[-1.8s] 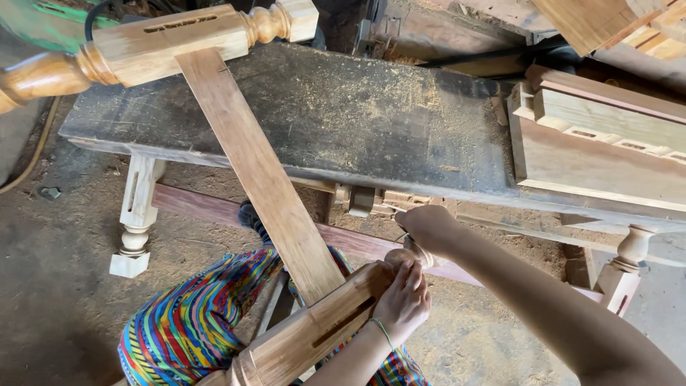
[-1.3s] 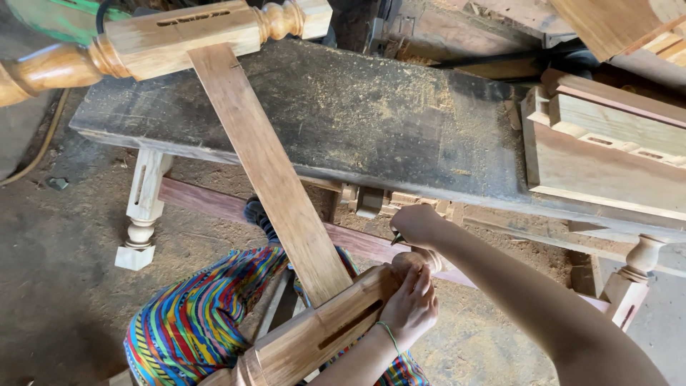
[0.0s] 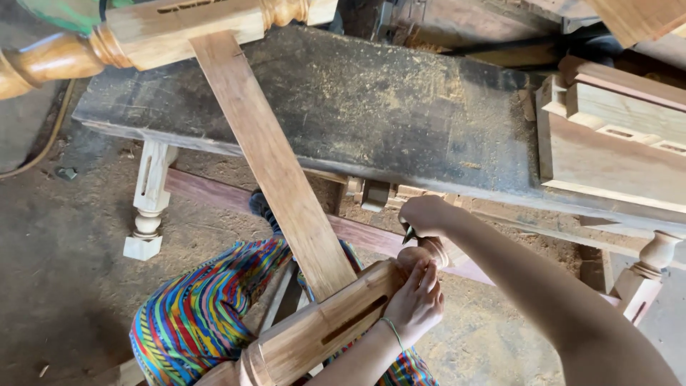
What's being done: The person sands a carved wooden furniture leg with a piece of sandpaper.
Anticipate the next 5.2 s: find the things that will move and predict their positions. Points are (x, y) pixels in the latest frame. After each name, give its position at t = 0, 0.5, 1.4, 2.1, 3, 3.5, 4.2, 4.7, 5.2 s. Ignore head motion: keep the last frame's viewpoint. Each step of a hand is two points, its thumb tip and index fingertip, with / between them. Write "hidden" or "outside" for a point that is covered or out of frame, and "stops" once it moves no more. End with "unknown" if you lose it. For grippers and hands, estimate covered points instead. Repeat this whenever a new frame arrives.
dark folded sandpaper: (408, 234) (419, 232) (432, 245) (406, 233) (447, 261) (447, 344) (456, 285) (413, 243) (422, 243)
left hand: (436, 305)/(430, 289) (433, 303)/(432, 286) (431, 302)/(428, 284) (429, 301)/(428, 284) (431, 284)/(437, 260) (433, 264)/(413, 242) (421, 286)/(413, 232) (415, 284)/(398, 258) (416, 284)/(405, 255)
right hand: (416, 229)/(410, 225) (424, 224)/(420, 226) (439, 241)/(425, 241) (404, 218)/(408, 217) (455, 265)/(450, 259) (442, 339)/(445, 335) (457, 283)/(464, 277) (424, 249)/(420, 241) (423, 247)/(427, 241)

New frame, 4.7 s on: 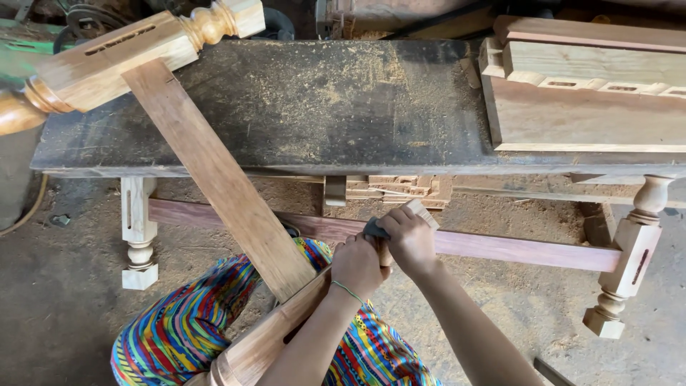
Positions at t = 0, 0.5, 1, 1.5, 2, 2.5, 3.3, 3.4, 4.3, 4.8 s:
dark folded sandpaper: (376, 228) (383, 227) (393, 230) (413, 260) (407, 253) (422, 272) (414, 253) (415, 252) (361, 246) (364, 246)
left hand: (387, 268)/(368, 246) (387, 268)/(371, 242) (388, 268)/(374, 238) (390, 268)/(377, 233) (392, 271)/(379, 231) (390, 267)/(396, 223) (391, 272)/(376, 235) (393, 271)/(375, 233) (366, 294)/(345, 242) (367, 295)/(343, 240)
right hand: (388, 233)/(382, 225) (386, 231)/(387, 224) (396, 234)/(399, 228) (418, 264)/(419, 260) (412, 260)/(415, 253) (423, 275)/(431, 270) (412, 252)/(419, 247) (412, 252)/(419, 246) (372, 258)/(363, 240) (360, 277)/(367, 243)

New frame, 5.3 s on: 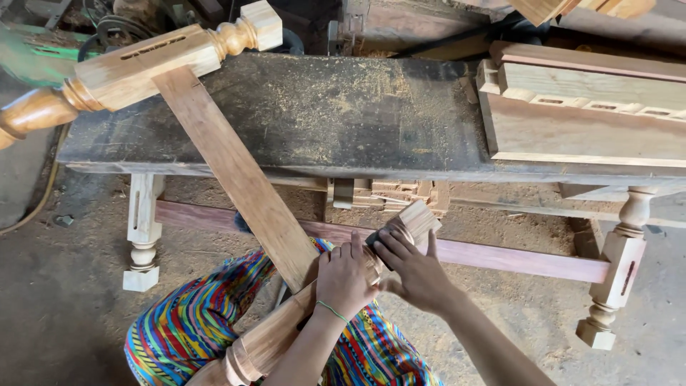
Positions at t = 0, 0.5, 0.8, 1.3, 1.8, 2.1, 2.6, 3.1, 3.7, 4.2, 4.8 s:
dark folded sandpaper: (374, 239) (387, 246) (369, 238) (375, 236) (381, 234) hidden hidden hidden (370, 235) hidden hidden
right hand: (377, 285)/(377, 242) (400, 264)/(365, 246) (379, 242)/(377, 239) (376, 239)/(384, 238) (388, 255)/(375, 242) (386, 261)/(374, 245) (390, 257)/(376, 253) (396, 261)/(376, 243) (377, 230)/(376, 230) (360, 228)/(370, 232) (357, 233)/(365, 233)

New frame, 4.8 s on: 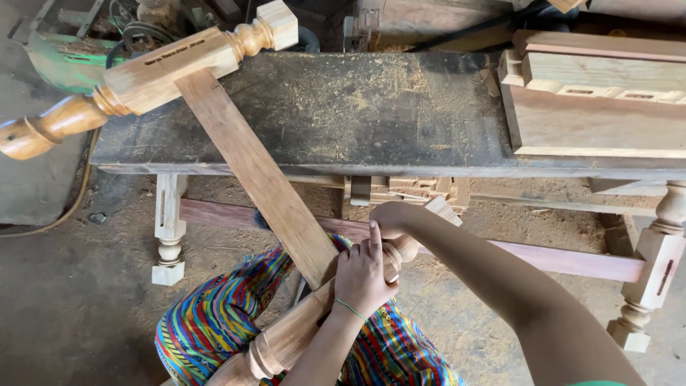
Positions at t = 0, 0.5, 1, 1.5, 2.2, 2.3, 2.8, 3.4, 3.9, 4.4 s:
left hand: (395, 281)/(369, 220) (397, 283)/(376, 227) (407, 246)/(400, 234) (390, 228)/(389, 213) (390, 230)/(390, 213) (391, 230)/(390, 214) (389, 227)/(389, 210) (390, 226)/(389, 210) (394, 232)/(387, 231) (397, 230)/(386, 234)
right hand: (373, 233)/(381, 233) (446, 258)/(426, 260) (419, 256)/(397, 247) (417, 247)/(388, 238) (414, 251)/(393, 241) (413, 246)/(389, 233) (404, 261)/(402, 248) (403, 267)/(397, 243) (406, 261)/(398, 239) (421, 240)/(393, 231)

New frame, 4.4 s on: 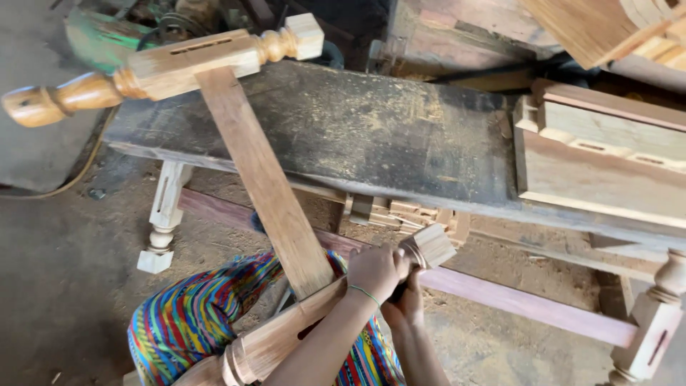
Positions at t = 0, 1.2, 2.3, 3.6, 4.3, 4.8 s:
dark folded sandpaper: (399, 289) (406, 289) (411, 309) (392, 287) (400, 281) (394, 288)
left hand: (401, 254)/(388, 256) (400, 247)/(383, 218) (393, 277)/(393, 253) (413, 247)/(391, 255) stops
right hand: (423, 267)/(396, 254) (412, 283)/(401, 269) (415, 307)/(409, 308) (403, 280)/(396, 269) (411, 282)/(405, 268) (413, 274)/(406, 256)

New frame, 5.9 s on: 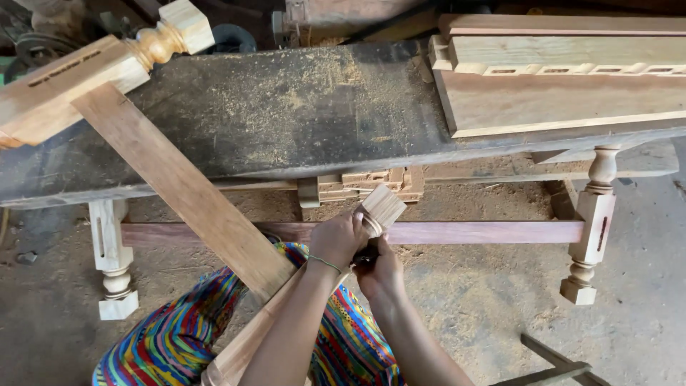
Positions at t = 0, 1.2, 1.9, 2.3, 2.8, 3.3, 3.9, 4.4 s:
dark folded sandpaper: (366, 254) (365, 257) (377, 268) (370, 266) (373, 260) (364, 258) (361, 259) (361, 267)
left hand: (360, 216)/(350, 226) (360, 217)/(350, 226) (359, 217)/(348, 225) (376, 287)/(377, 248) (368, 265)/(364, 253) (358, 259)/(363, 242) (329, 233)/(320, 232) (333, 233)/(323, 231)
right hand: (383, 236)/(368, 234) (372, 263)/(365, 257) (385, 263)/(378, 264) (368, 251)/(366, 258) (372, 271)/(363, 259) (380, 244)/(358, 242) (372, 255)/(364, 253) (372, 258)/(361, 257)

